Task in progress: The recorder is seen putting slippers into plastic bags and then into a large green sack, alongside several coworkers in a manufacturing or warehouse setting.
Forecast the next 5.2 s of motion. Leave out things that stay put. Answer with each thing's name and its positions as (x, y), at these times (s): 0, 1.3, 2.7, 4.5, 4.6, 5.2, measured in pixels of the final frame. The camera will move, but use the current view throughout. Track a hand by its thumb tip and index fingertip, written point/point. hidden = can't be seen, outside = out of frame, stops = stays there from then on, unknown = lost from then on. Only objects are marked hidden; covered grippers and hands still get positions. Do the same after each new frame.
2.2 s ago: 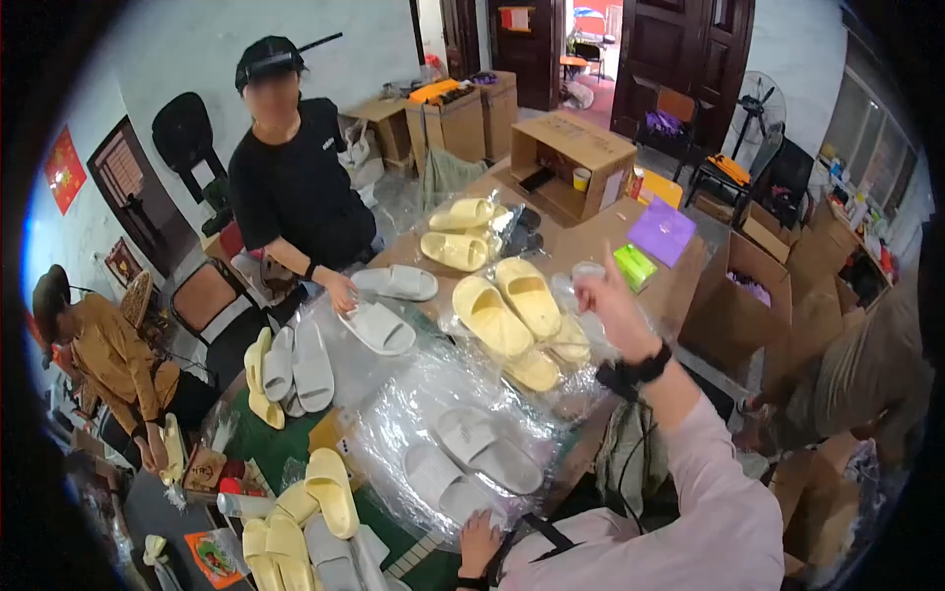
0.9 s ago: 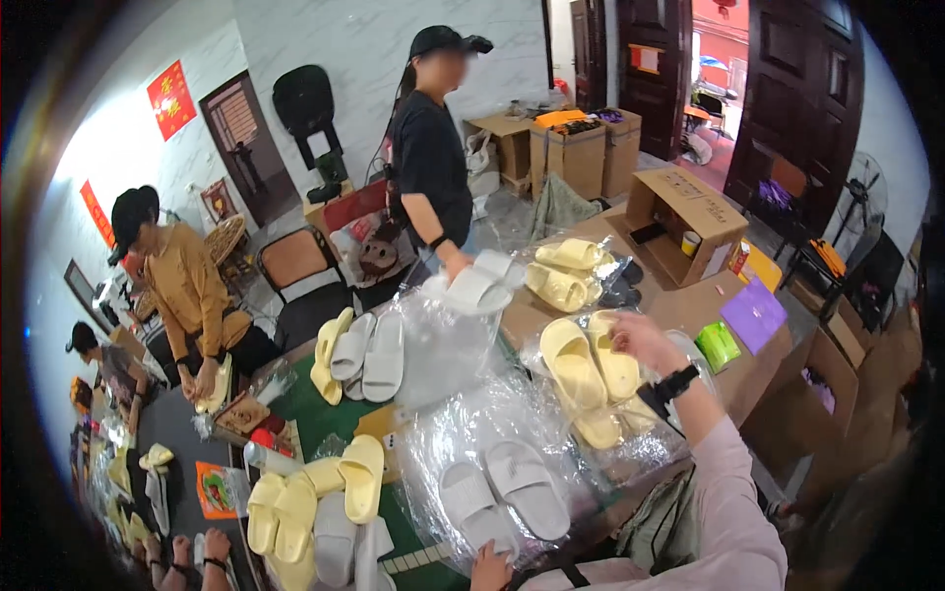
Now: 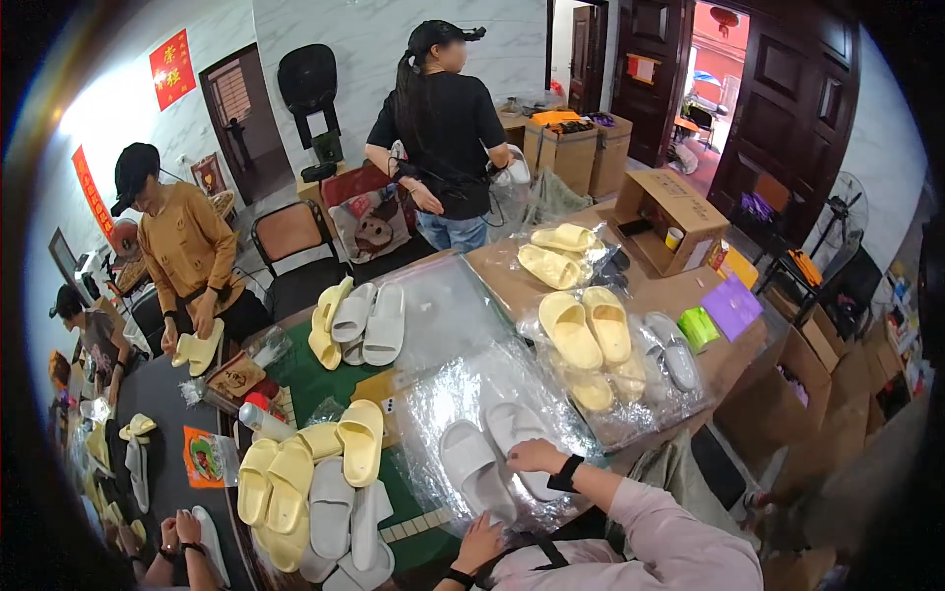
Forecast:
pair of gray slippers: (499, 461) (488, 468) (559, 447) (541, 506) (538, 497) (514, 461)
left hand: (504, 540)/(504, 523) (515, 528)/(505, 504) (503, 517)/(495, 502) (460, 495)/(458, 483) (464, 495)/(460, 480) (497, 498)/(497, 475)
right hand: (507, 466)/(513, 463) (514, 487)/(505, 472) (581, 452)/(571, 447) (552, 507)/(544, 503) (543, 501)/(542, 495) (518, 483)/(521, 473)

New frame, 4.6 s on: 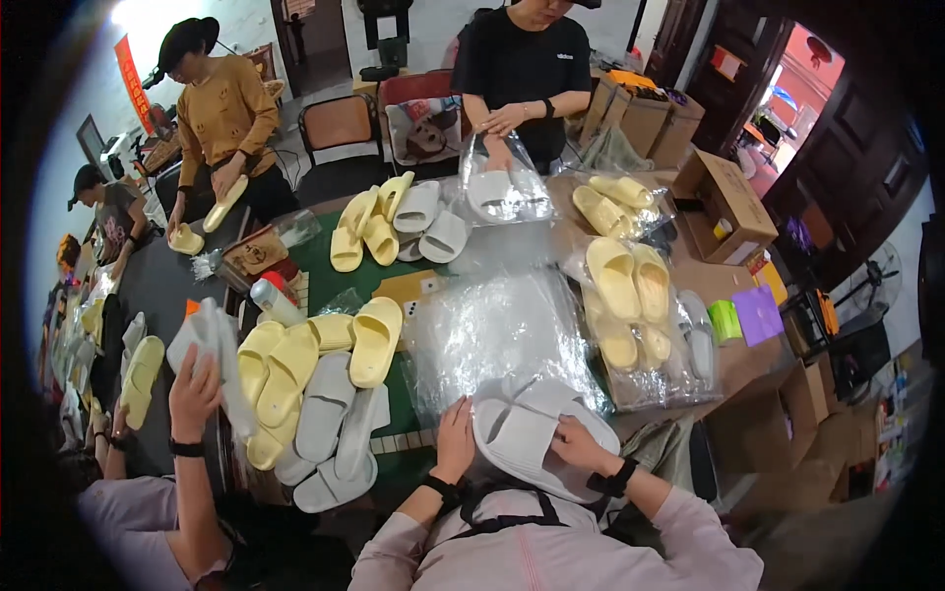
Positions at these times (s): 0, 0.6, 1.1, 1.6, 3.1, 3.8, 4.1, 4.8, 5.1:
pair of gray slippers: (543, 439) (529, 395) (520, 358) (492, 395) (502, 394) (506, 364) (518, 348) (613, 320) (760, 288)
clear plastic bag: (499, 352) (508, 354) (518, 354) (504, 365) (529, 378) (513, 340) (516, 319) (622, 313) (764, 296)
left hand: (471, 419)/(470, 402) (503, 429)/(511, 405) (519, 455)/(537, 437) (487, 418)/(492, 397) (471, 399)/(476, 366) (548, 396)/(552, 373) (539, 387)/(545, 367) (504, 383)/(481, 361) (530, 392)/(526, 363)
right hand: (547, 444)/(547, 438) (527, 419)/(531, 409) (509, 385)/(521, 380) (510, 410)/(510, 395) (505, 447)/(517, 397) (528, 413)/(525, 393) (536, 394)/(529, 380) (678, 331)/(682, 313) (786, 329)/(793, 315)

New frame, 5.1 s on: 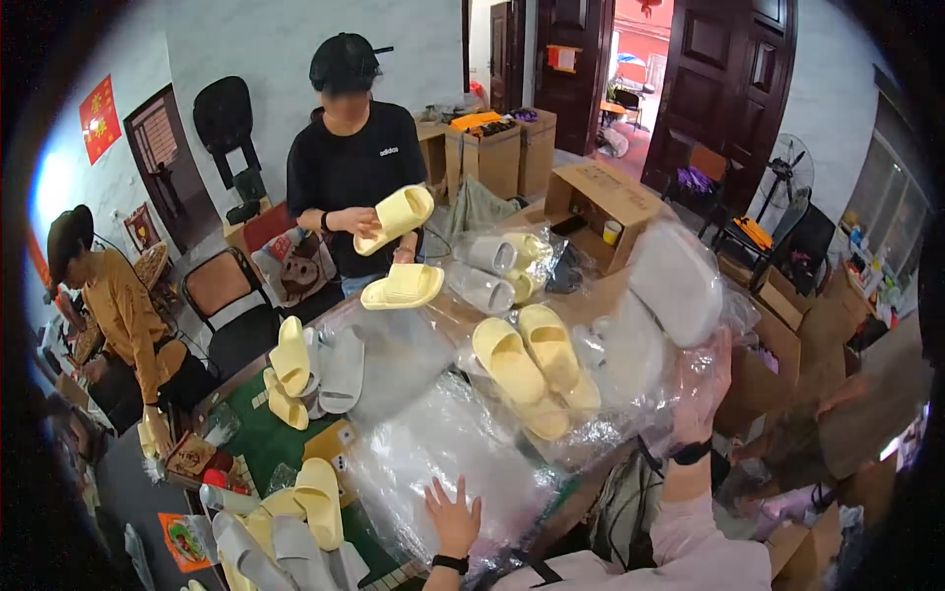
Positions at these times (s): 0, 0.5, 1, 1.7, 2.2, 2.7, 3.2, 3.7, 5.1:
pair of gray slippers: (661, 307) (628, 299) (611, 337) (611, 352) stops
clear plastic bag: (667, 322) (635, 306) (618, 345) (620, 363) stops
pair of gray slippers: (273, 554) (273, 554) (273, 554) (273, 554) (280, 556) (273, 550) (432, 527) (464, 501) (450, 500)
left hand: (477, 499)/(460, 476) (455, 520)/(443, 515) (437, 536)/(431, 524) (387, 542)/(350, 538) (290, 553)/(254, 535) (282, 563)/(266, 549) (415, 530)/(408, 519) (486, 520)/(450, 504) (444, 544)/(439, 541)
right hand: (706, 349)/(711, 321) (665, 289)/(658, 284) (651, 354)/(651, 354) (460, 525)/(434, 509) (471, 526)/(456, 512) (474, 526)/(457, 510) (465, 518)/(457, 510) (504, 493)/(500, 477) (469, 497)/(464, 491)

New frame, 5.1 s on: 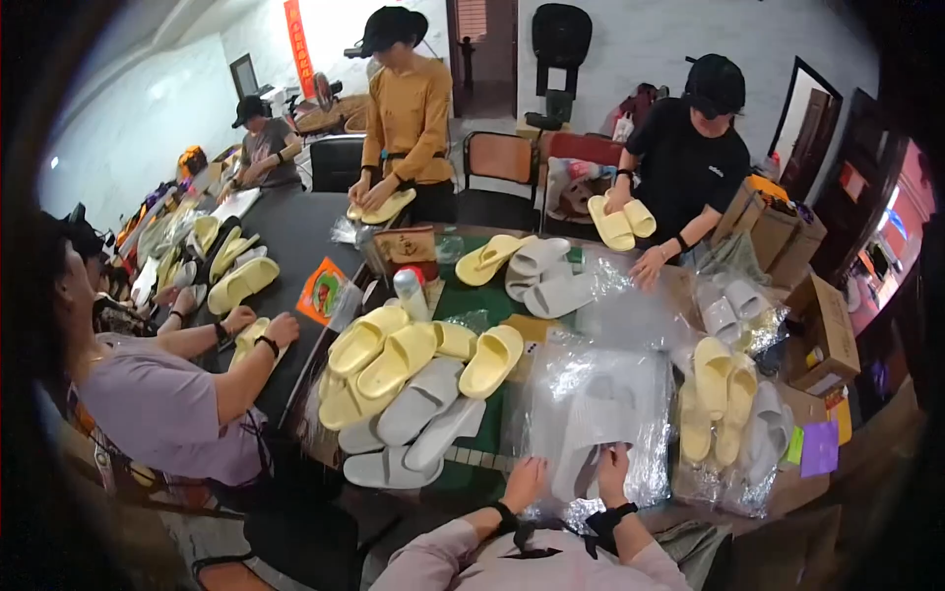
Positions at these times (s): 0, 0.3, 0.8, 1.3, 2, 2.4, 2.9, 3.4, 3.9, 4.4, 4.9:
pair of gray slippers: (594, 440) (613, 459) (617, 473) (617, 496) (617, 486) (633, 483) (619, 507) (598, 505) (633, 485) (609, 452) (620, 538)
clear plastic bag: (591, 421) (591, 421) (591, 421) (599, 425) (601, 427) (590, 423) (600, 420) (614, 417) (616, 424) (622, 438) (631, 534)
left hand: (546, 469)/(544, 464) (578, 480)/(582, 463) (558, 494)/(562, 479) (555, 481)/(563, 465) (560, 476)/(562, 464) (540, 455)/(537, 440) (550, 461)/(554, 458) (573, 441)/(577, 436) (583, 472)/(600, 466) (588, 527)/(596, 529) (602, 540)/(605, 546)
right hand: (605, 450)/(605, 444) (624, 473)/(627, 460) (626, 486)/(627, 488) (629, 514)/(628, 509) (628, 505)/(628, 500) (642, 499)/(643, 494) (636, 523)/(636, 517) (608, 517)/(605, 510) (605, 497)/(610, 492) (588, 464)/(597, 451) (580, 544)/(620, 529)

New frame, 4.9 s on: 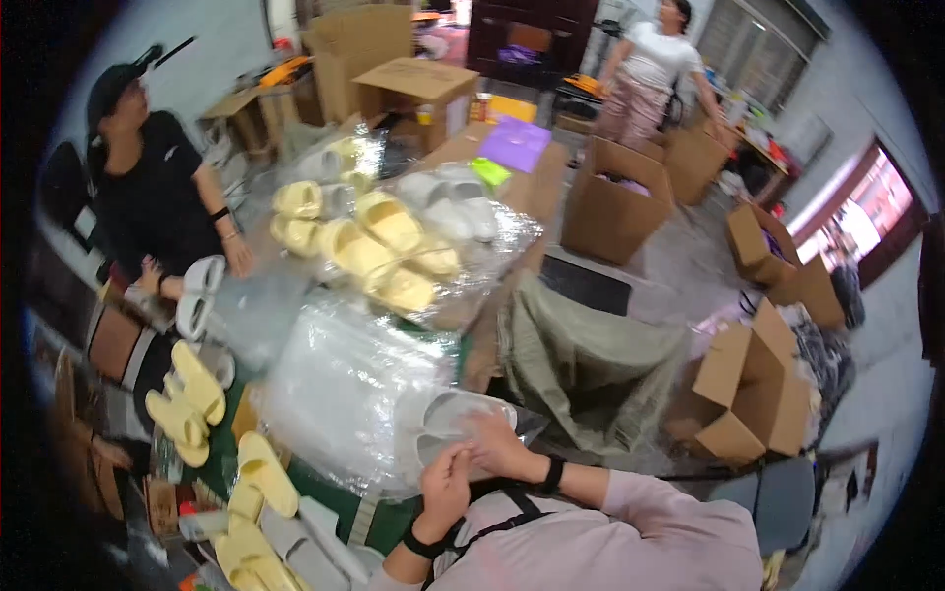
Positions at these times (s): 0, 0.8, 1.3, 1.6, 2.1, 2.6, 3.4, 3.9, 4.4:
pair of gray slippers: (465, 428) (658, 416) (580, 406) hidden hidden hidden hidden hidden hidden
clear plastic bag: (458, 426) (666, 407) (580, 405) hidden hidden hidden hidden hidden hidden
pair of yellow slippers: (260, 480) (260, 480) (260, 480) (260, 480) (260, 480) (260, 480) (246, 475) (230, 453) (265, 391)
large green woven sack: (591, 366) (581, 361) (585, 355) (590, 359) (562, 351) stops
left hand: (459, 450)/(470, 445) (546, 431)/(553, 422) (559, 460)/(563, 455) (543, 456)/(550, 448) (327, 369)/(294, 347) (340, 392)/(336, 388) (298, 475)/(258, 479) (294, 484)/(256, 483) (383, 457)/(305, 443)
right hand: (468, 456)/(462, 414) (698, 391)/(693, 401) (567, 365)/(579, 352) (439, 239)/(485, 233) (421, 267)/(432, 259) (426, 278)/(462, 249) (401, 419)/(387, 409) (398, 421)/(385, 410) (430, 389)/(411, 372)

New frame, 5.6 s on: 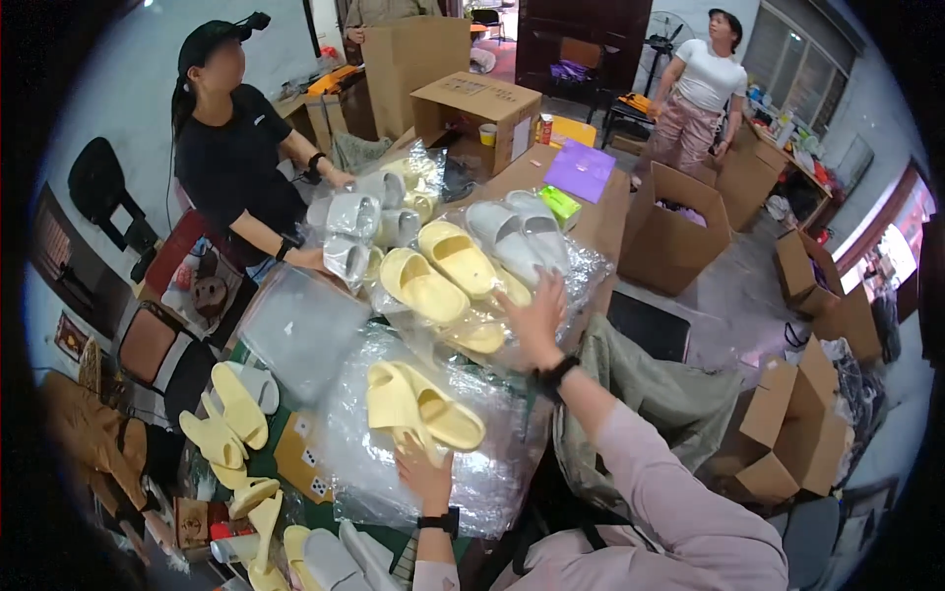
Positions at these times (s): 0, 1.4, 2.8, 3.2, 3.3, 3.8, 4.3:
bunch of bagged yellow slippers: (450, 284) (483, 293) (646, 448) (635, 445) (626, 450) (613, 453) hidden
large green woven sack: (650, 406) (671, 409) (654, 412) (671, 421) (656, 419) (644, 407) (638, 367)
left hand: (454, 457)/(410, 433) (608, 495)/(621, 473) (589, 526)/(608, 523) (593, 534)/(626, 533) (596, 537)/(626, 535) (602, 515)/(635, 500) (610, 500)/(624, 483)
right hand: (497, 302)/(536, 269) (499, 255)/(502, 257) (660, 437)/(649, 433) (627, 444)/(631, 448) (635, 453)/(642, 454) (601, 305)/(608, 307) (553, 288)/(579, 258)

